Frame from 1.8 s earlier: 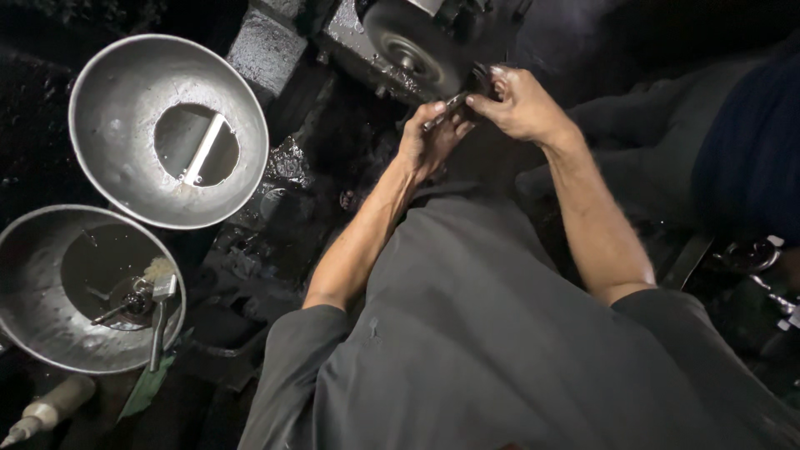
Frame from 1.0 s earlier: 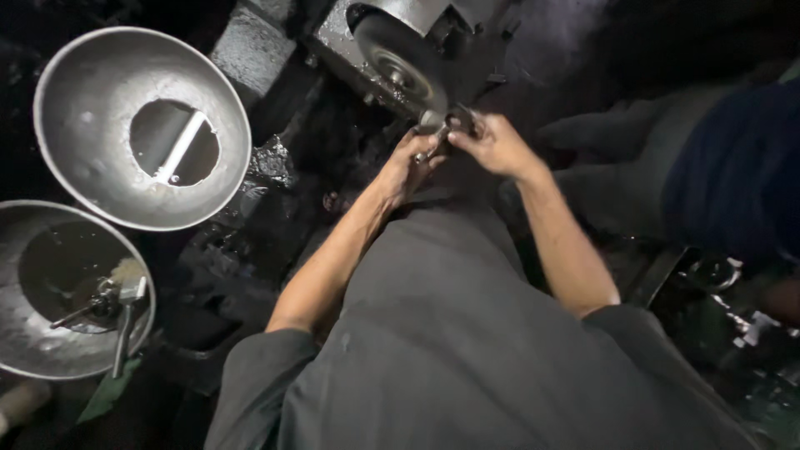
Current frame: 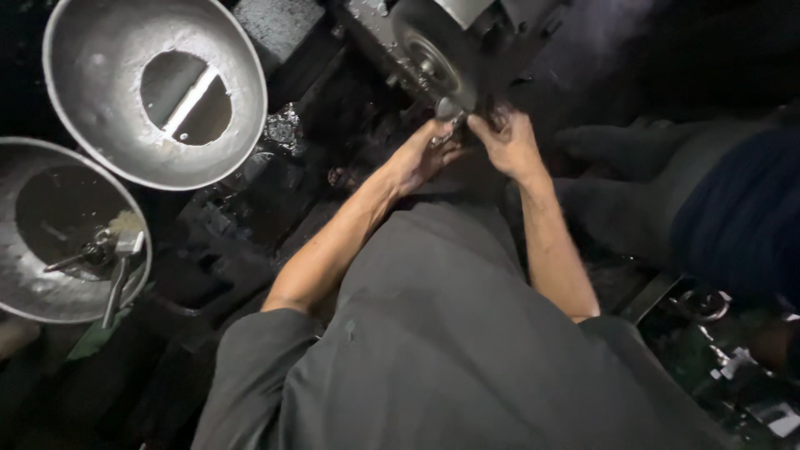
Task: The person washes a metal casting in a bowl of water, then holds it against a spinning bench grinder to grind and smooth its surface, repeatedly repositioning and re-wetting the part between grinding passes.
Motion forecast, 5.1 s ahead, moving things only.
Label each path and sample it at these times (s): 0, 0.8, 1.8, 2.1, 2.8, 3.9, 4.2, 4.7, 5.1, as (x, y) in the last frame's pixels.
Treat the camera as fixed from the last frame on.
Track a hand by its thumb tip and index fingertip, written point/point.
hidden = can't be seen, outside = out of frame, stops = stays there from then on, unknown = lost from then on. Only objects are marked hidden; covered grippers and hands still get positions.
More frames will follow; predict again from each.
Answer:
round metal casting with a shaft: (465, 121) (473, 125) (486, 127) (492, 108) (503, 106) (492, 112) (489, 113) (457, 117) (490, 128)
left hand: (452, 121)/(469, 114) (462, 146)/(462, 134) (474, 136)/(478, 121) (468, 116)/(494, 117) (491, 129)/(486, 103) (482, 142)/(478, 100) (477, 140)/(472, 101) (454, 143)/(442, 119) (486, 156)/(477, 121)
right hand: (470, 118)/(475, 112) (476, 130)/(480, 120) (493, 125)/(504, 111) (498, 110)/(497, 99) (503, 118)/(511, 101) (495, 122)/(513, 103) (486, 122)/(504, 99) (463, 130)/(469, 106) (504, 138)/(517, 114)

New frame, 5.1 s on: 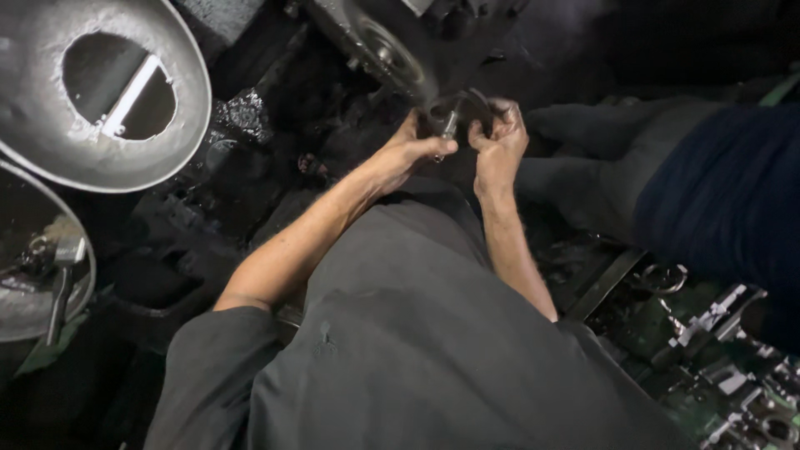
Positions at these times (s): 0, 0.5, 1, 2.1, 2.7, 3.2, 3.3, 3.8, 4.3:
round metal casting with a shaft: (455, 116) (447, 98) (428, 105) (436, 95) (428, 95) (428, 82) (426, 91) (449, 106) (433, 94)
left hand: (450, 147)/(443, 108) (417, 102)/(431, 91) (407, 104)/(419, 100) (404, 85)/(421, 87) (407, 92)/(426, 87) (403, 73)/(428, 67) (402, 78)/(428, 72) (426, 112)/(452, 107) (405, 99)/(438, 101)
right hand: (470, 126)/(482, 101) (448, 110)/(456, 80) (434, 120)/(447, 85) (433, 105)/(449, 63) (427, 91)/(454, 51) (427, 83)/(430, 41) (427, 86)/(431, 49) (449, 118)/(459, 90) (429, 103)/(436, 74)

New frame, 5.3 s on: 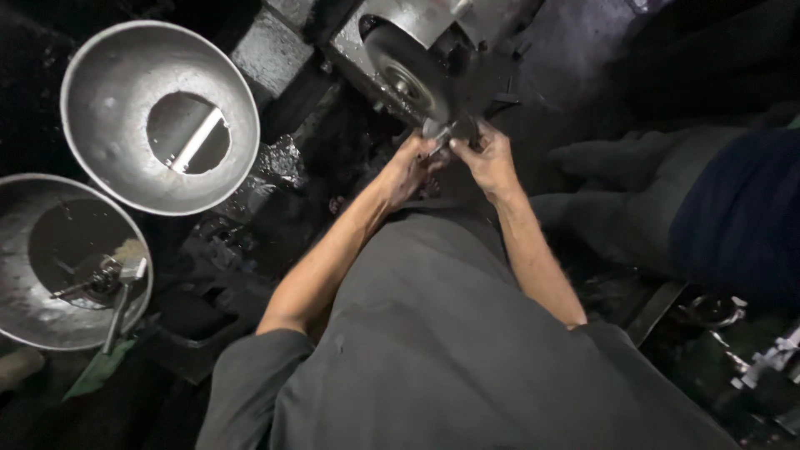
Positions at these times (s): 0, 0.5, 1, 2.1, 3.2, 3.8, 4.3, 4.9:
round metal casting with a shaft: (448, 132) (458, 116) (447, 132) (474, 122) (478, 133) (469, 135) (453, 132) (475, 136)
left hand: (434, 138)/(447, 123) (430, 125)/(452, 102) (429, 134)/(450, 125) (456, 128)/(461, 115) (459, 164)/(468, 122) (450, 156)/(459, 120) (434, 147)/(448, 121) (458, 165)/(462, 125)
right hand: (448, 139)/(451, 114) (457, 121)/(457, 106) (446, 135)/(450, 110) (470, 130)/(478, 99) (485, 146)/(506, 119) (474, 141)/(490, 112) (455, 137)/(467, 107) (479, 147)/(501, 120)

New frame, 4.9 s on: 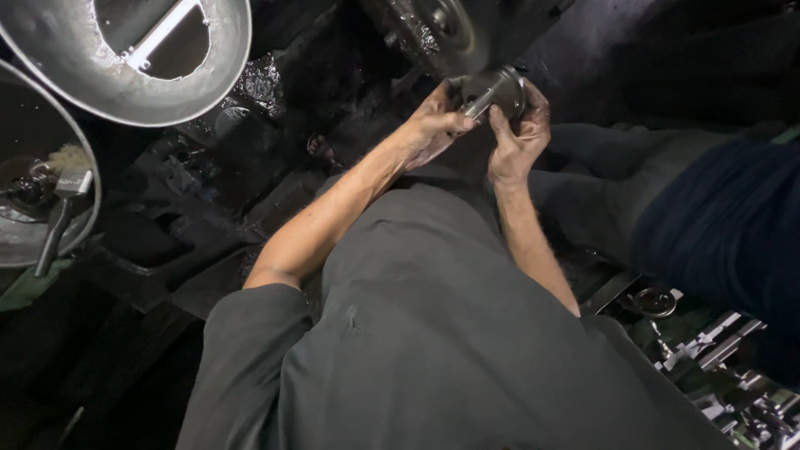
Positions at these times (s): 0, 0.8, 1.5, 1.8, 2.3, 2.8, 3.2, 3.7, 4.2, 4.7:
round metal casting with a shaft: (490, 96) (466, 111) (488, 113) (474, 113) (501, 95) (493, 101) (507, 98) (512, 84) (511, 86) (497, 90)
left hand: (467, 126)/(477, 81) (462, 144)/(455, 104) (478, 144)/(486, 101) (462, 160)/(468, 96) (491, 130)/(482, 94) (481, 143)/(478, 87) (499, 132)/(496, 82) (501, 118)/(497, 70) (496, 120)/(499, 70) (484, 117)/(494, 75)
right hand: (491, 109)/(521, 84) (473, 125)/(487, 86) (495, 116)/(505, 95) (488, 121)/(486, 123) (508, 104)/(508, 105) (504, 114)/(501, 106) (518, 108)/(516, 96) (525, 92)/(525, 96) (521, 95)/(523, 83) (506, 97)/(508, 94)

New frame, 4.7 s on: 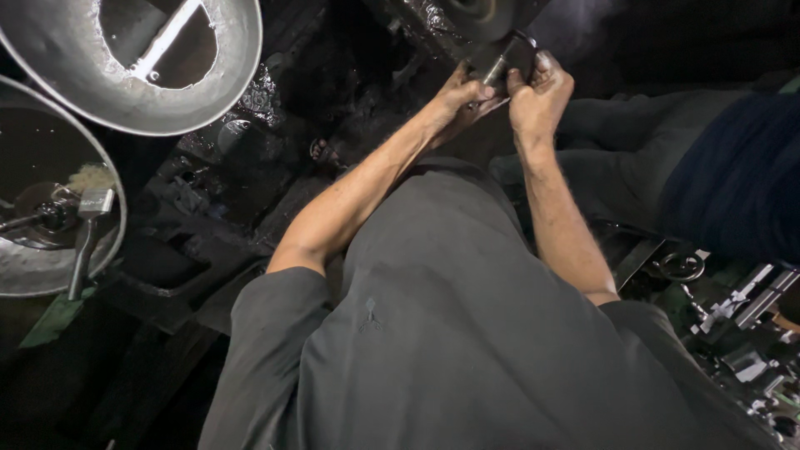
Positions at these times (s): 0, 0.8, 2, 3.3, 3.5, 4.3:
round metal casting with a shaft: (502, 63) (478, 54) (492, 54) (506, 61) (488, 59) (500, 48)
left hand: (495, 90)/(497, 48) (479, 66)/(478, 44) (456, 45)/(494, 49) (485, 66)/(494, 61) (460, 43)/(484, 55) (474, 51)/(507, 45)
right hand: (512, 70)/(514, 65) (488, 54)/(492, 50) (489, 62)/(490, 55) (501, 76)/(500, 57) (485, 63)/(484, 55) (504, 59)/(500, 49)

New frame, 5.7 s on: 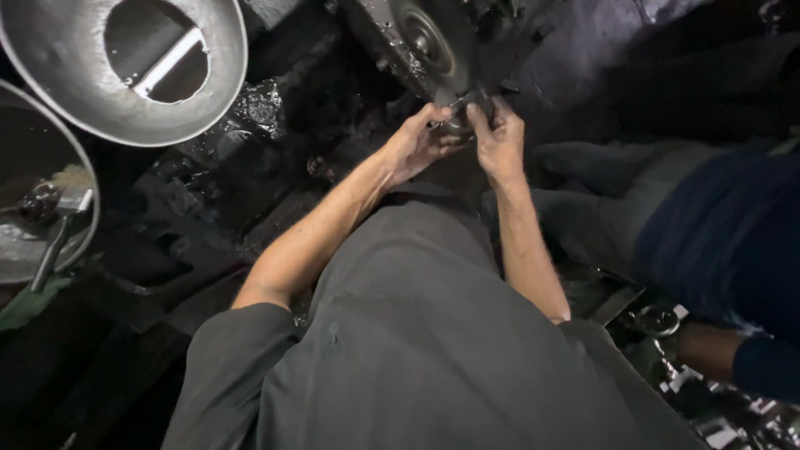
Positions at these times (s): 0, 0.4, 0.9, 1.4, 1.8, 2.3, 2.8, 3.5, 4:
round metal casting with a shaft: (462, 110) (451, 133) (436, 104) (439, 117) (443, 108) (450, 115) (484, 137) (441, 106) (468, 121)
left hand: (447, 112)/(466, 111) (441, 134)/(444, 118) (407, 85)/(441, 95) (404, 83)/(444, 96) (393, 80)/(444, 83) (406, 91)/(454, 97) (450, 115)/(488, 131) (391, 75)/(437, 83) (422, 93)/(465, 111)
right hand: (471, 108)/(470, 101) (456, 132)/(458, 108) (432, 112)/(429, 98) (442, 125)/(441, 107) (443, 112)/(450, 97) (449, 122)/(456, 104) (474, 157)/(493, 136) (435, 111)/(439, 100) (456, 128)/(463, 119)

